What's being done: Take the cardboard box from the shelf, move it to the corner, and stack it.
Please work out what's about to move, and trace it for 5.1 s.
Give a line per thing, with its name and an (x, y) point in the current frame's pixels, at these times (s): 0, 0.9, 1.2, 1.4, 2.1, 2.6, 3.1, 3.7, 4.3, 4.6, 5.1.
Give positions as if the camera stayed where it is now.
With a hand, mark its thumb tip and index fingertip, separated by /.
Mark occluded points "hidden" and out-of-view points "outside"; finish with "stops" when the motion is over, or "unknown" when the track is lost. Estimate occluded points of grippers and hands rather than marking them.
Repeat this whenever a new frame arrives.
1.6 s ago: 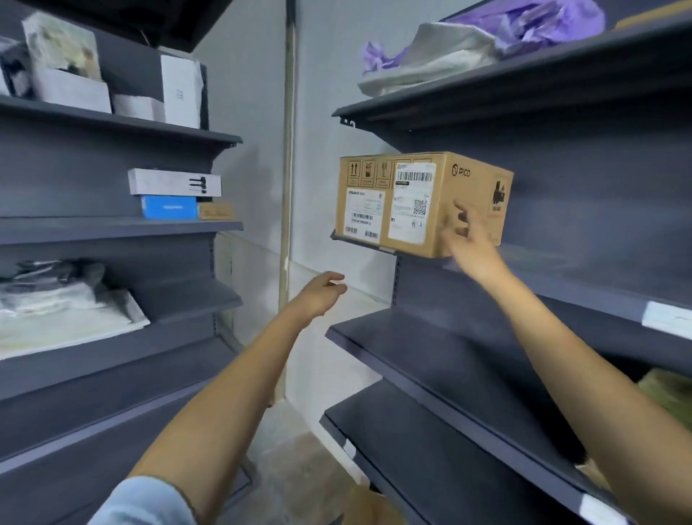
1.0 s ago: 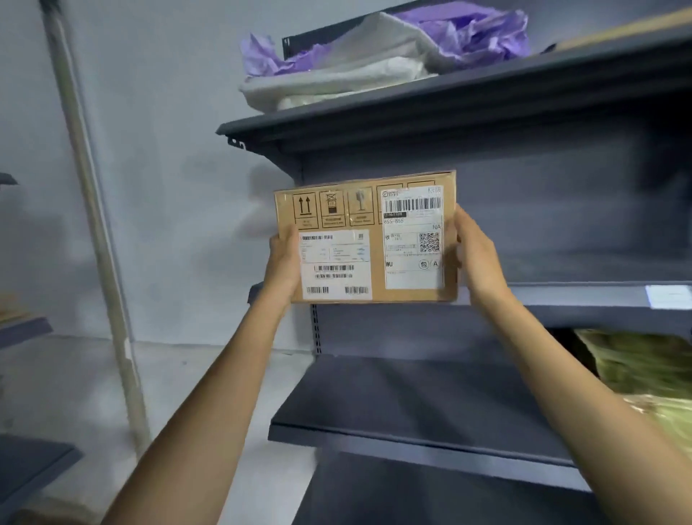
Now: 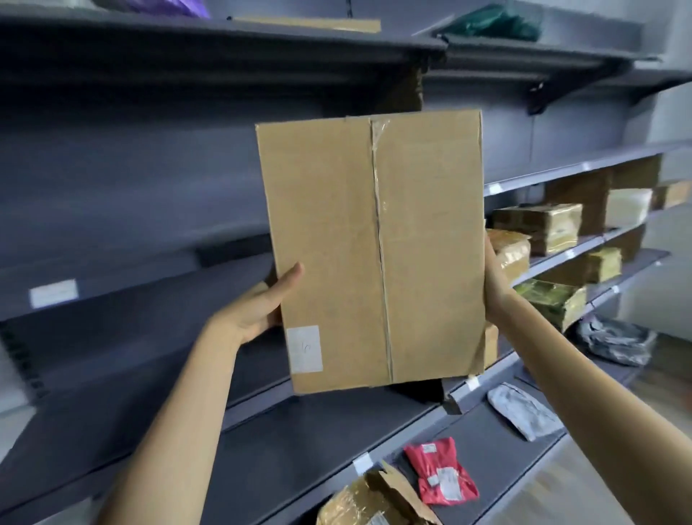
large PICO cardboard box: (376, 251) outside outside outside outside outside outside outside stops
plain taped cardboard box with small red sticker: (671, 194) (671, 194) (671, 194) (671, 194) (671, 194) (671, 194) (671, 194) (671, 194) (671, 194) (671, 194) (648, 191)
left hand: (300, 274)/(314, 273) outside outside outside outside outside outside outside outside/(680, 194) (678, 187)/(658, 195) (654, 186)/(641, 195)
right hand: (472, 223)/(438, 238) outside outside outside outside outside outside outside outside/(688, 195) (689, 188)/(685, 184) (672, 177)/(663, 190)

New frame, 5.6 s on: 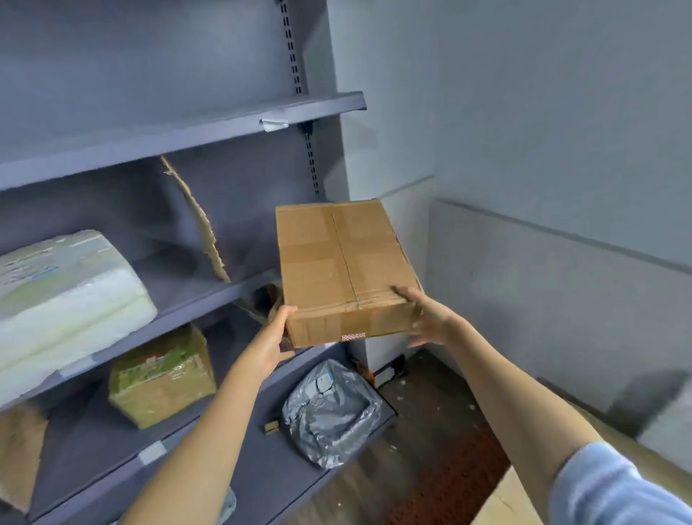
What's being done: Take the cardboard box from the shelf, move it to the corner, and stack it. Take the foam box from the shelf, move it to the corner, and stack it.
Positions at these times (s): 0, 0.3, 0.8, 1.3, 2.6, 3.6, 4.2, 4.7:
plain taped cardboard box with small red sticker: (344, 271) (528, 441) outside outside stops
white foam box: (65, 308) (65, 308) (65, 308) (65, 308) (65, 308) (51, 304) (84, 359) outside
left hand: (295, 304)/(294, 300) (449, 451)/(448, 443) outside outside outside outside outside outside
right hand: (393, 293)/(397, 294) (604, 495)/(602, 499) outside outside (453, 524)/outside (102, 256)/(114, 275) (142, 367)/(151, 364) outside

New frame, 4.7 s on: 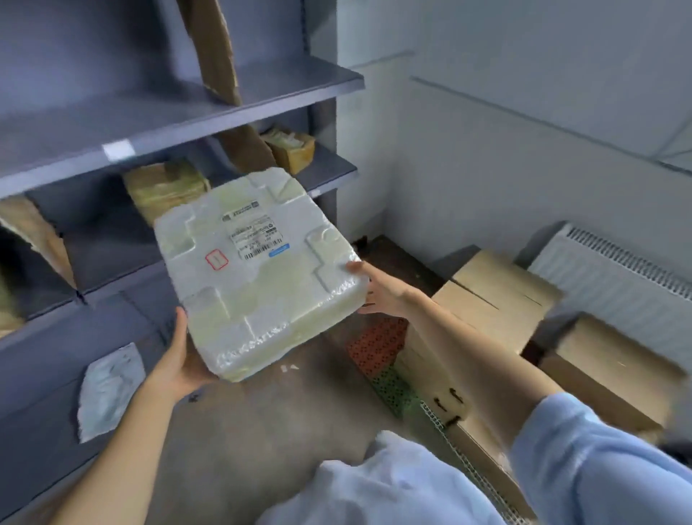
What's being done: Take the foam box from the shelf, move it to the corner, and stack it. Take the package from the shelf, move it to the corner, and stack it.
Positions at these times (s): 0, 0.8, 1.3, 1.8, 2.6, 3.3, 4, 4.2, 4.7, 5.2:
white foam box: (259, 271) (611, 317) (633, 350) stops
left hand: (186, 305)/(235, 312) (650, 338)/(612, 356) (595, 353)/(568, 358) (615, 377)/(590, 385) (436, 303)/(426, 307) outside outside outside outside outside
right hand: (341, 268)/(340, 272) (672, 348)/(687, 365) outside outside/(687, 439) (497, 258)/(487, 263) outside outside outside outside outside

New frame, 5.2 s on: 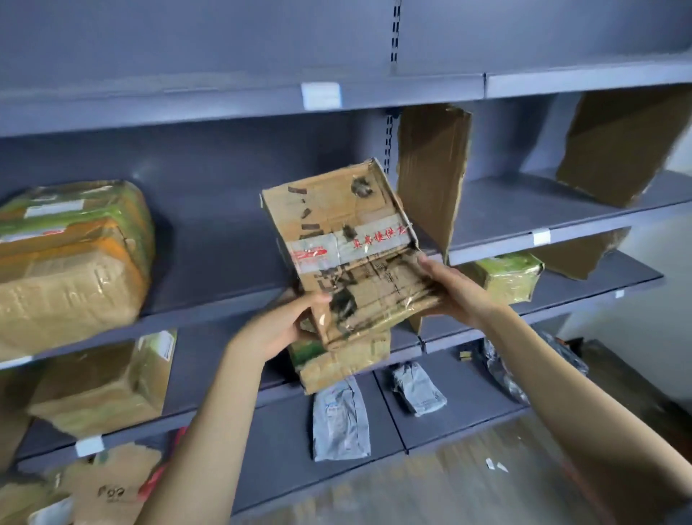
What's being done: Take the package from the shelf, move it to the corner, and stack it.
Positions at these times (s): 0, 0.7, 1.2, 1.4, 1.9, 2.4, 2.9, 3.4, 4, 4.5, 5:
worn printed package with white and red tape: (351, 251) outside outside outside outside outside outside stops
flat package with green leaf print: (341, 363) (341, 363) (341, 363) (341, 363) (341, 363) (341, 363) (341, 363) (341, 363) (341, 363) (341, 363) (335, 335)
left hand: (335, 299)/(334, 292) outside outside outside outside outside outside outside outside (292, 490)/(300, 483) (218, 432)/(227, 436)
right hand: (411, 259)/(401, 265) outside outside outside outside outside outside outside (474, 473)/(455, 457) (348, 371)/(351, 376) (324, 339)/(326, 366)

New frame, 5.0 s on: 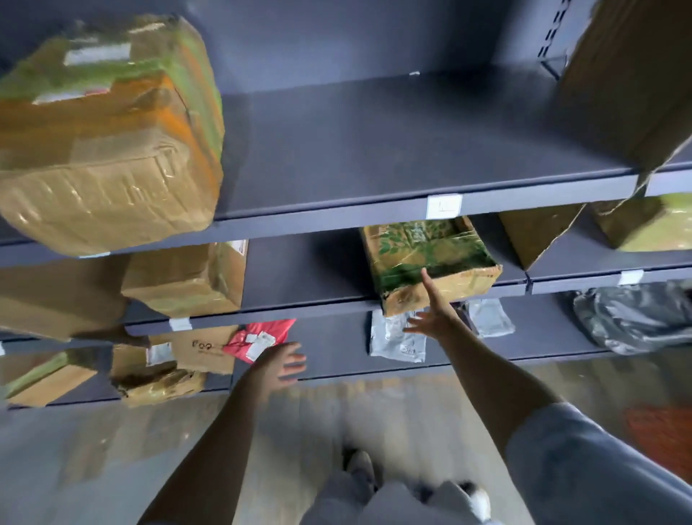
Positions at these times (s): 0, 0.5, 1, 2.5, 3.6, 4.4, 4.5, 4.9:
flat package with green leaf print: (428, 262) (445, 287) outside outside outside stops
left hand: (298, 346)/(305, 348) (346, 311)/(350, 322) (660, 423)/(639, 430) outside outside outside outside (12, 459)/(49, 438)
right hand: (420, 269)/(411, 294) (482, 332)/(474, 337) outside outside outside (451, 456)/(428, 450) (391, 422)/(369, 418) (188, 277)/(201, 239)

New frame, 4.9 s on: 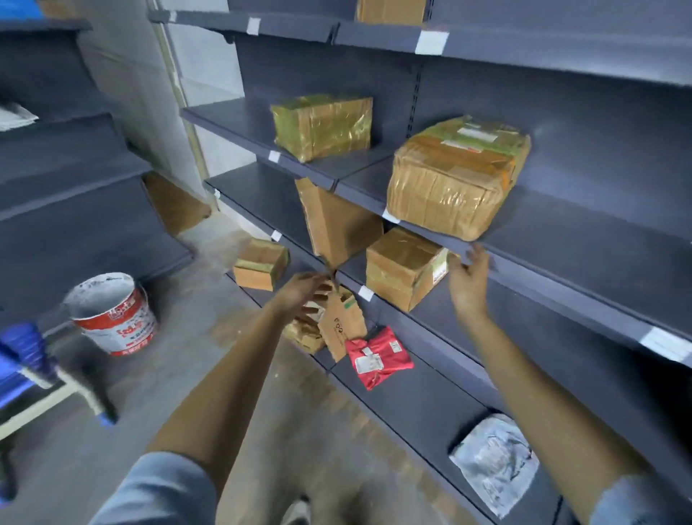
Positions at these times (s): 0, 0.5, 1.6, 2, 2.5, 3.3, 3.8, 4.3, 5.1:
left hand: (324, 273)/(333, 279) (387, 151)/(392, 163) outside unknown
right hand: (450, 256)/(466, 245) (483, 167)/(482, 201) unknown

